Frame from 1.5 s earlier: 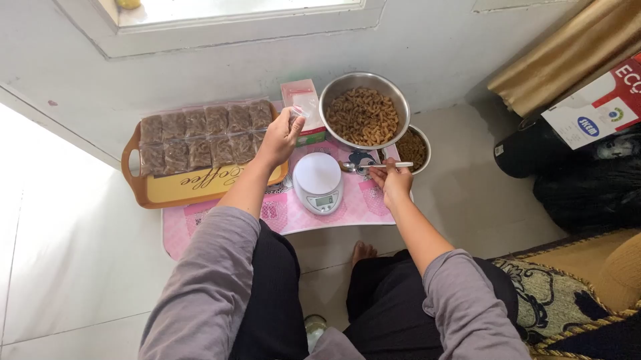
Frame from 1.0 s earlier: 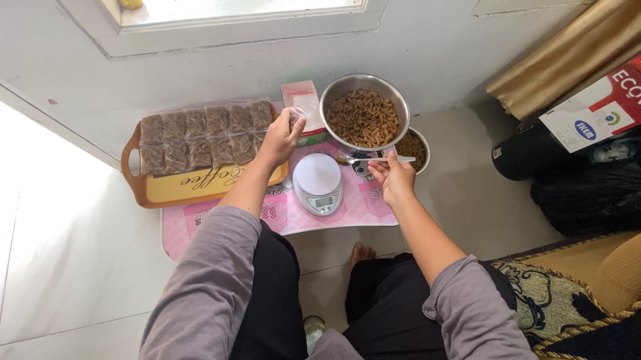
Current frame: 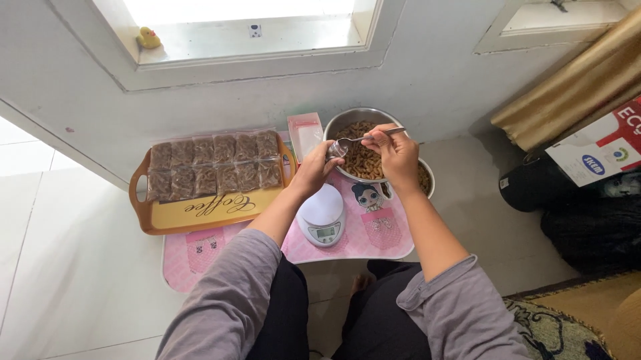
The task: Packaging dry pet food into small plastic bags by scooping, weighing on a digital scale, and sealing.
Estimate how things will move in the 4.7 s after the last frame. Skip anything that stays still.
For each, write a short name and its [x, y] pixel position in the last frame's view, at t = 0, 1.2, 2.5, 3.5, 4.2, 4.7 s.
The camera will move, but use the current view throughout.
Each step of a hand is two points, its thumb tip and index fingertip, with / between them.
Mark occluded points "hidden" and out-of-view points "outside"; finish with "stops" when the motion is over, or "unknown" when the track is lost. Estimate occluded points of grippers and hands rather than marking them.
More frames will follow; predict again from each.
metal spoon: [371, 137] [401, 133] [400, 144] [398, 143] [389, 136] [356, 137]
small clear zip bag: [337, 150] [341, 146] [314, 202] [328, 201] [311, 177] [314, 168]
left hand: [344, 159]/[337, 142] [348, 152]/[338, 138] [330, 188]/[317, 172] [335, 210]/[322, 184] [317, 170]/[318, 172] [317, 154]/[324, 166]
right hand: [378, 129]/[371, 133] [412, 122]/[406, 128] [408, 132]/[403, 140] [405, 130]/[402, 139] [400, 126]/[393, 131] [365, 126]/[358, 133]

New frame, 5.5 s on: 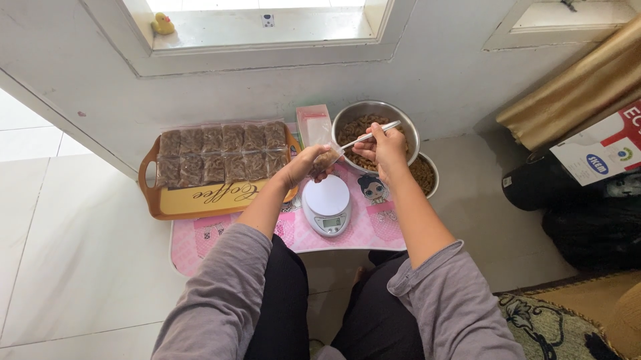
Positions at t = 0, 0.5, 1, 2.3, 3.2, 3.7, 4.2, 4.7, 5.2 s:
metal spoon: [367, 136] [375, 135] [420, 128] [421, 133] [378, 135] [370, 133] [377, 134] [381, 132] [395, 139]
small clear zip bag: [324, 162] [328, 162] [331, 166] [320, 192] [325, 172] [319, 162] [324, 160] [326, 165] [332, 189]
left hand: [330, 145]/[338, 162] [332, 146]/[344, 158] [340, 157]/[340, 163] [331, 181]/[322, 172] [339, 178]/[330, 169] [331, 165]/[319, 156] [336, 163]/[322, 151] [339, 172]/[327, 156] [340, 199]/[335, 179]
right hand: [375, 125]/[369, 132] [388, 123]/[381, 130] [431, 116]/[425, 124] [436, 122]/[427, 129] [391, 128]/[384, 128] [383, 126]/[375, 126] [392, 124]/[383, 127] [394, 121]/[385, 126] [407, 127]/[399, 133]

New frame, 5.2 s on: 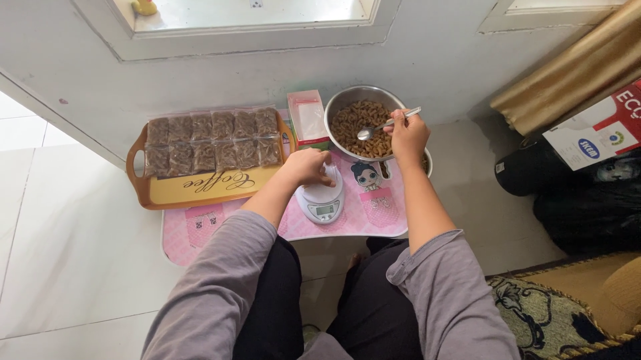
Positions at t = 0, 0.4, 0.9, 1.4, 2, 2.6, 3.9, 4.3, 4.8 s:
metal spoon: [389, 123] [395, 123] [394, 121] [367, 126] hidden hidden hidden hidden hidden
small clear zip bag: [324, 175] [317, 178] [319, 178] [327, 173] [328, 137] [334, 132] [332, 130] [334, 135] [334, 135]
left hand: [333, 184]/[328, 164] [324, 158]/[318, 148] [330, 179]/[326, 158] [335, 179]/[329, 162] [324, 124]/[338, 112] [338, 128]/[335, 128] [335, 130]/[335, 128] [338, 132]/[338, 132] [341, 133]/[342, 132]
right hand: [400, 110]/[392, 116] [407, 111]/[398, 118] [402, 111]/[394, 116] [360, 131]/[363, 132] [354, 122]/[353, 116] [334, 120]/[335, 120] [330, 125]/[333, 121] [334, 120]/[335, 120] [334, 117]/[335, 117]

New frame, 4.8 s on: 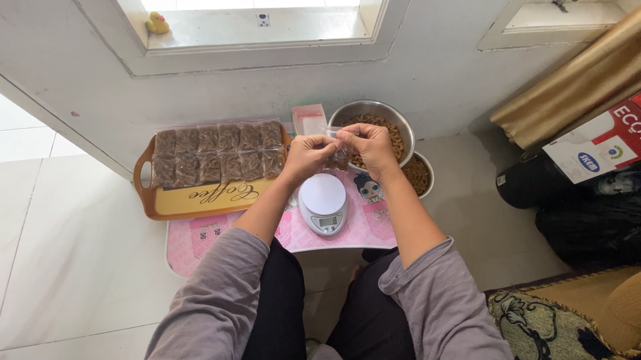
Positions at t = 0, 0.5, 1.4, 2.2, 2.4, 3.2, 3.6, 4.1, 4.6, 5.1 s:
small clear zip bag: [339, 149] [337, 150] [341, 156] [341, 158] [342, 159] [320, 145] [299, 136] [272, 130] [236, 137] [164, 168]
left hand: [346, 146]/[346, 146] [339, 145]/[340, 144] [340, 153]/[342, 153] [346, 155]/[345, 157] [344, 154]/[344, 156] [321, 154]/[317, 145] [298, 145]/[296, 140] [276, 131]/[274, 133] [241, 141]/[233, 135] [164, 172]/[153, 163]
right hand: [338, 131]/[339, 131] [336, 135]/[340, 132] [332, 144]/[337, 142] [329, 138]/[332, 138] [330, 138]/[332, 135] [325, 137]/[327, 138] [287, 143]/[294, 145] [274, 129]/[275, 129] [240, 147]/[244, 145] [239, 153]/[242, 148]

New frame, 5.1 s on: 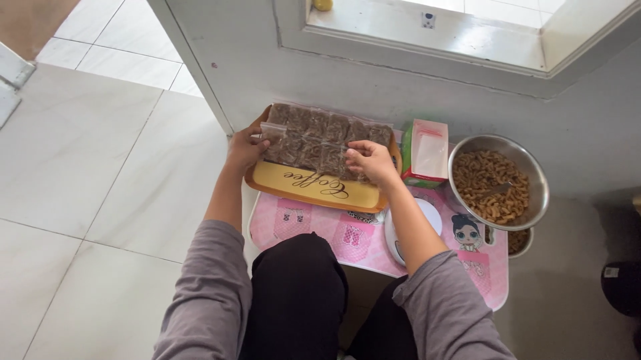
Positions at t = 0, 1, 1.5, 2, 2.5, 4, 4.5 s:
small clear zip bag: [270, 138] [266, 147] [291, 149] stops
small clear zip bag: hidden hidden hidden [438, 146] [454, 149] [474, 171] [477, 164]
left hand: [269, 142]/[262, 131] [293, 150]/[279, 131] [411, 137]/[406, 120] [429, 159]/[429, 155] [454, 151]/[449, 151] [478, 167]/[468, 170] [476, 165]/[464, 166]
right hand: [348, 150]/[350, 144] [352, 159]/[349, 153] [448, 139]/[446, 133] [534, 177]/[528, 171] [520, 180]/[515, 174] [478, 172]/[477, 175] [496, 174]/[481, 170]

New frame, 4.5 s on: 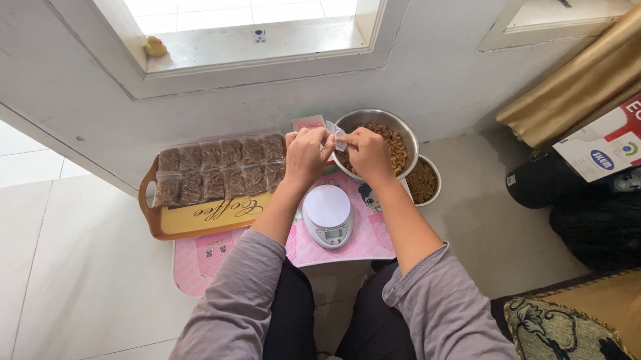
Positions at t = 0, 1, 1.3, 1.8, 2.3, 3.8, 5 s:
metal spoon: hidden hidden hidden hidden [381, 153] [373, 137] [377, 148]
small clear zip bag: [335, 137] [335, 153] [336, 153] [326, 150] stops
left hand: [333, 139]/[327, 143] [344, 164]/[344, 137] [344, 161]/[344, 138] [336, 155]/[332, 136] [339, 157]/[334, 138] stops
right hand: [352, 140]/[339, 141] [345, 147]/[344, 145] [347, 150]/[346, 145] [362, 155]/[369, 143] [397, 141]/[392, 146] [391, 123]/[384, 127] [395, 137]/[387, 141]

